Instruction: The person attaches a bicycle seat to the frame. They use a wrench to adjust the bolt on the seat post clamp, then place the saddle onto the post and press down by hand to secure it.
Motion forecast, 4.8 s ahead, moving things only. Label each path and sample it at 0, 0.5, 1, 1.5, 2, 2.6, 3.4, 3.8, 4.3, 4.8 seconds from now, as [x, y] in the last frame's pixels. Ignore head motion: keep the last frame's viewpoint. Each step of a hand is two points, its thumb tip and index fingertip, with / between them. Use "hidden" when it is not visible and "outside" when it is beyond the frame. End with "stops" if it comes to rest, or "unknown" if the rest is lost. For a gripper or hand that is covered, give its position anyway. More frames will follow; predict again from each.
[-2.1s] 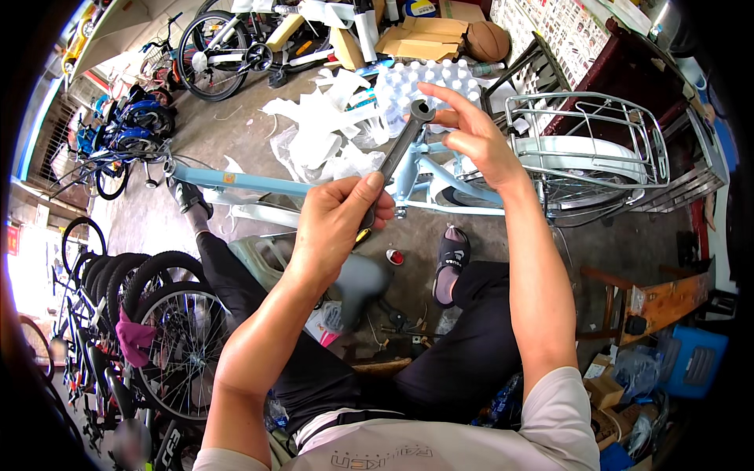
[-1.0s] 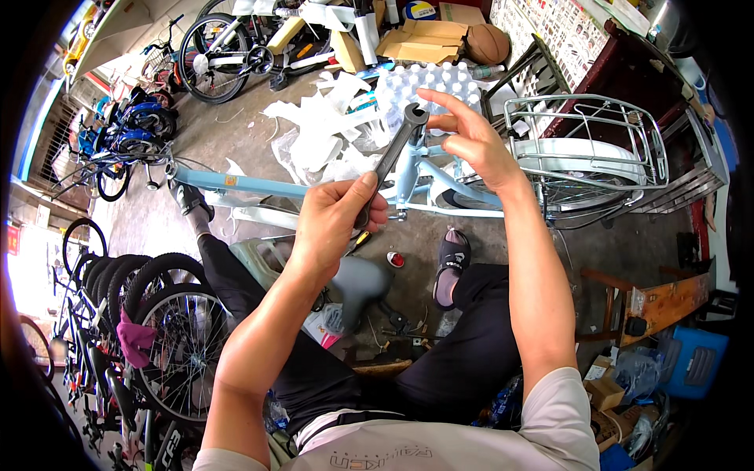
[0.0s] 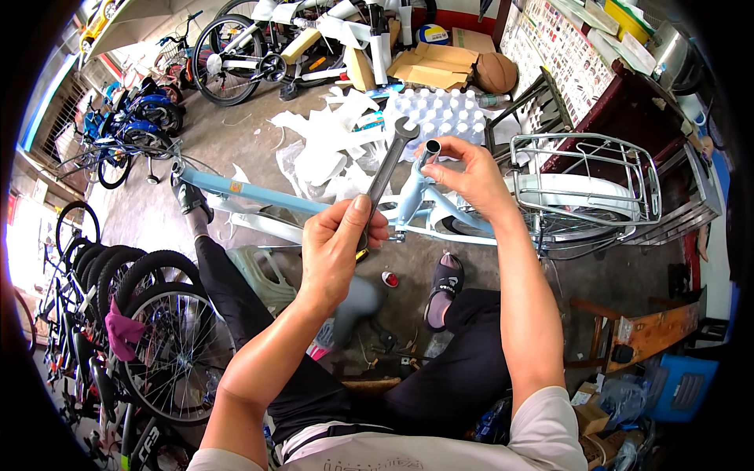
steel wrench: [382, 179] [390, 183] [379, 180] [347, 192] [356, 199] [353, 235] [353, 270] [347, 273] [345, 275] hidden
left hand: [360, 195]/[382, 220] [369, 198]/[387, 224] [360, 196]/[377, 221] [339, 214]/[350, 212] [344, 218]/[356, 218] [343, 253]/[352, 255] [346, 285]/[356, 287] [340, 289]/[350, 291] [338, 290]/[347, 292] unknown
right hand: [428, 172]/[424, 153] [427, 170]/[426, 153] [426, 171]/[427, 152] [467, 129]/[423, 140] [409, 150]/[416, 153] [400, 128]/[416, 156] [416, 123]/[419, 154] [437, 142]/[419, 142] [422, 160]/[416, 141] [405, 134]/[414, 146]

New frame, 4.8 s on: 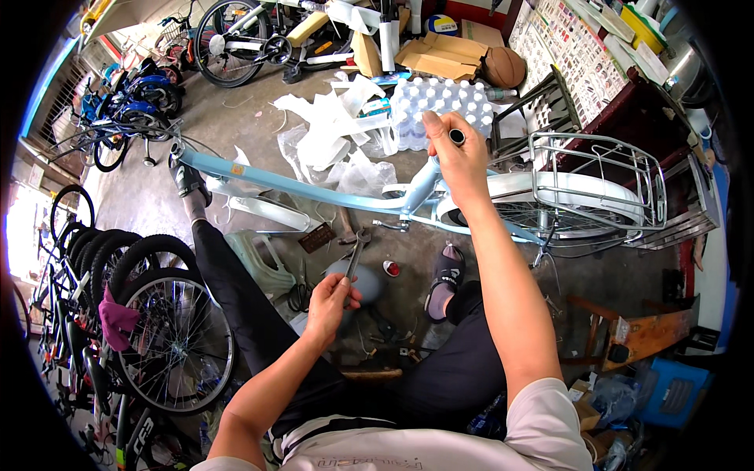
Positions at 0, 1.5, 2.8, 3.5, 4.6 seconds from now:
steel wrench: hidden [358, 272] [340, 207] [401, 123] [379, 105]
light blue bicycle frame with rear wheel and rack: [417, 193] [417, 193] [421, 193] [439, 187] [441, 189]
right hand: [423, 121]/[430, 134] [423, 108]/[430, 145] [449, 108]/[446, 148] [461, 99]/[437, 140] [456, 106]/[430, 141]

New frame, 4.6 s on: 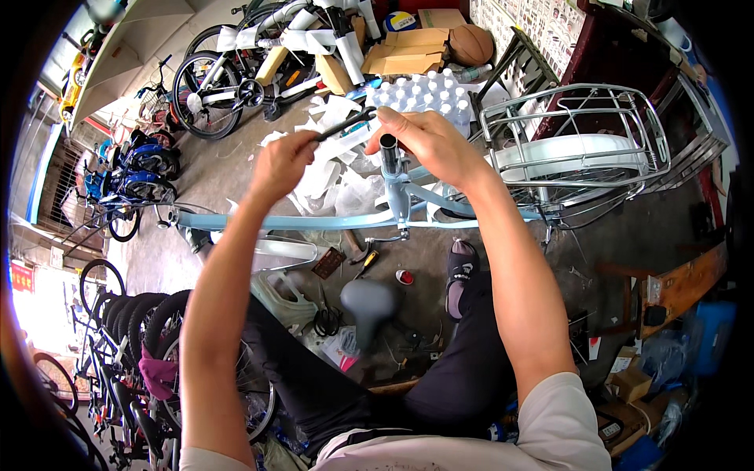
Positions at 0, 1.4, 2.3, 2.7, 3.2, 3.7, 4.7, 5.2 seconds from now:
steel wrench: [336, 128] [373, 172] hidden hidden hidden [386, 176] [377, 163] [370, 155]
light blue bicycle frame with rear wheel and rack: [398, 200] [395, 197] [380, 197] stops
left hand: [316, 148]/[320, 140] [370, 178]/[377, 169] [369, 134]/[359, 129] [377, 130]/[372, 123] [372, 136]/[367, 130] [380, 185]/[388, 178] [381, 125]/[375, 120] [353, 158]/[358, 150]
right hand: [383, 114]/[379, 154] [396, 119]/[384, 148] [412, 120]/[393, 147] [408, 121]/[389, 143] [410, 129]/[390, 144] [405, 129]/[387, 145] [411, 132]/[392, 142] [405, 138]/[392, 144]

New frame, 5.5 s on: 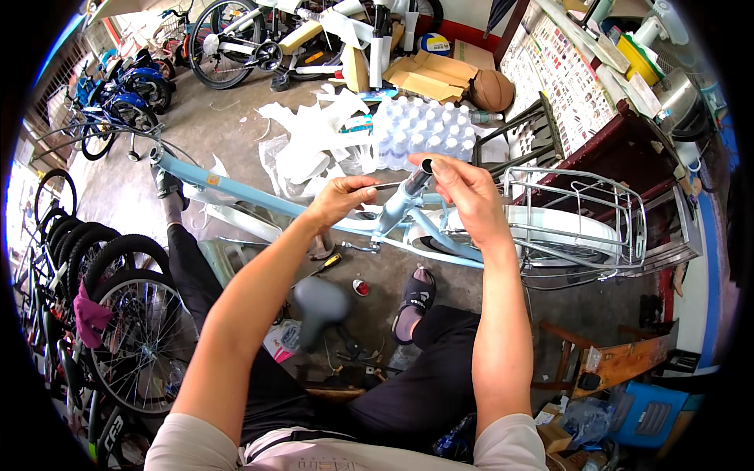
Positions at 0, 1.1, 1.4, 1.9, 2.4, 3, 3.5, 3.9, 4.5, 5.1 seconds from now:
steel wrench: [382, 186] hidden hidden hidden [377, 162] [371, 149] hidden hidden hidden [393, 158]
left hand: [372, 189]/[379, 187] [402, 146]/[391, 136] [424, 141]/[419, 122] [409, 143]/[397, 132] [364, 165]/[361, 159] [354, 148]/[357, 143] [410, 133]/[402, 123] [404, 133]/[397, 129] [396, 136]/[391, 139] [385, 160]/[360, 149]
right hand: [434, 164]/[416, 163] [433, 168]/[424, 157] [431, 169]/[425, 156] [431, 172]/[425, 159] [430, 170]/[427, 157] [427, 171]/[422, 158] [429, 171]/[424, 159] [430, 170]/[422, 157] [433, 169]/[431, 163] [435, 169]/[433, 162]

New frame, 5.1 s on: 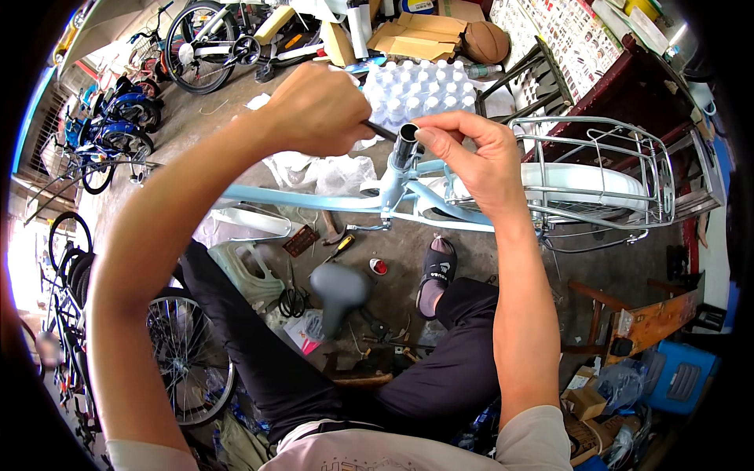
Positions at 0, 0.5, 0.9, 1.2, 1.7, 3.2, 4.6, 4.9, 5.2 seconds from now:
steel wrench: [375, 128] [359, 132] [363, 126] [366, 137] [369, 153] [374, 155] [392, 142] [389, 150] [387, 159]
light blue bicycle frame with rear wheel and rack: [392, 188] [390, 191] [393, 192] [390, 193] [388, 191] [396, 193] [371, 187] [366, 182] [362, 179]
left hand: [366, 133]/[336, 126] [358, 110]/[348, 149] [377, 110]/[334, 119] [376, 118]/[336, 133] [371, 128]/[362, 158] [375, 127]/[368, 161] [380, 119]/[348, 140] [378, 129]/[347, 153] [385, 139]/[366, 171]

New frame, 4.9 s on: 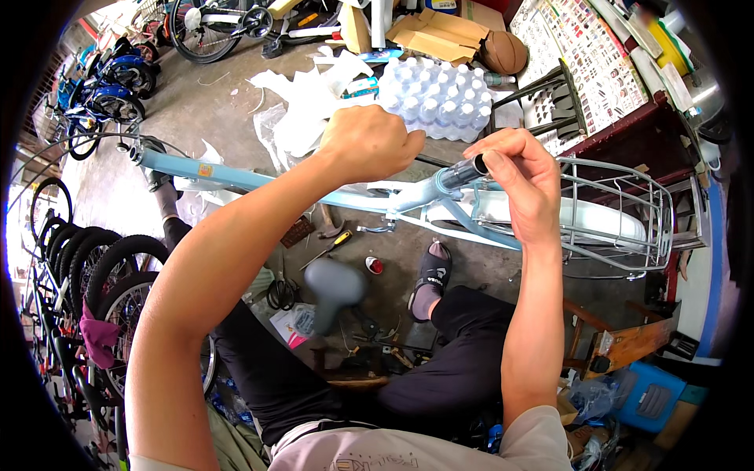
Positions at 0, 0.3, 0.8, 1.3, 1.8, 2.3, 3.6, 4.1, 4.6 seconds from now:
steel wrench: [425, 159] [417, 166] [413, 149] [408, 151] [408, 155] [392, 153] [432, 165] [431, 169] [415, 177]
light blue bicycle frame with rear wheel and rack: [415, 197] [413, 194] [438, 201] [450, 203] [455, 202] [456, 205] [444, 185] [441, 173] [448, 178]
left hand: [419, 136]/[379, 154] [419, 145]/[391, 174] [418, 129]/[366, 136] [416, 135]/[365, 138] [414, 136]/[362, 147] [400, 131]/[367, 159] [421, 175]/[380, 167] [414, 182]/[371, 178] [406, 186]/[384, 177]
right hand: [486, 157]/[486, 157] [483, 151]/[483, 155] [475, 154]/[475, 163] [466, 153]/[462, 158] [469, 159]/[463, 163] [466, 155]/[459, 160] [482, 176]/[474, 172] [498, 175]/[479, 175] [490, 171]/[477, 175]

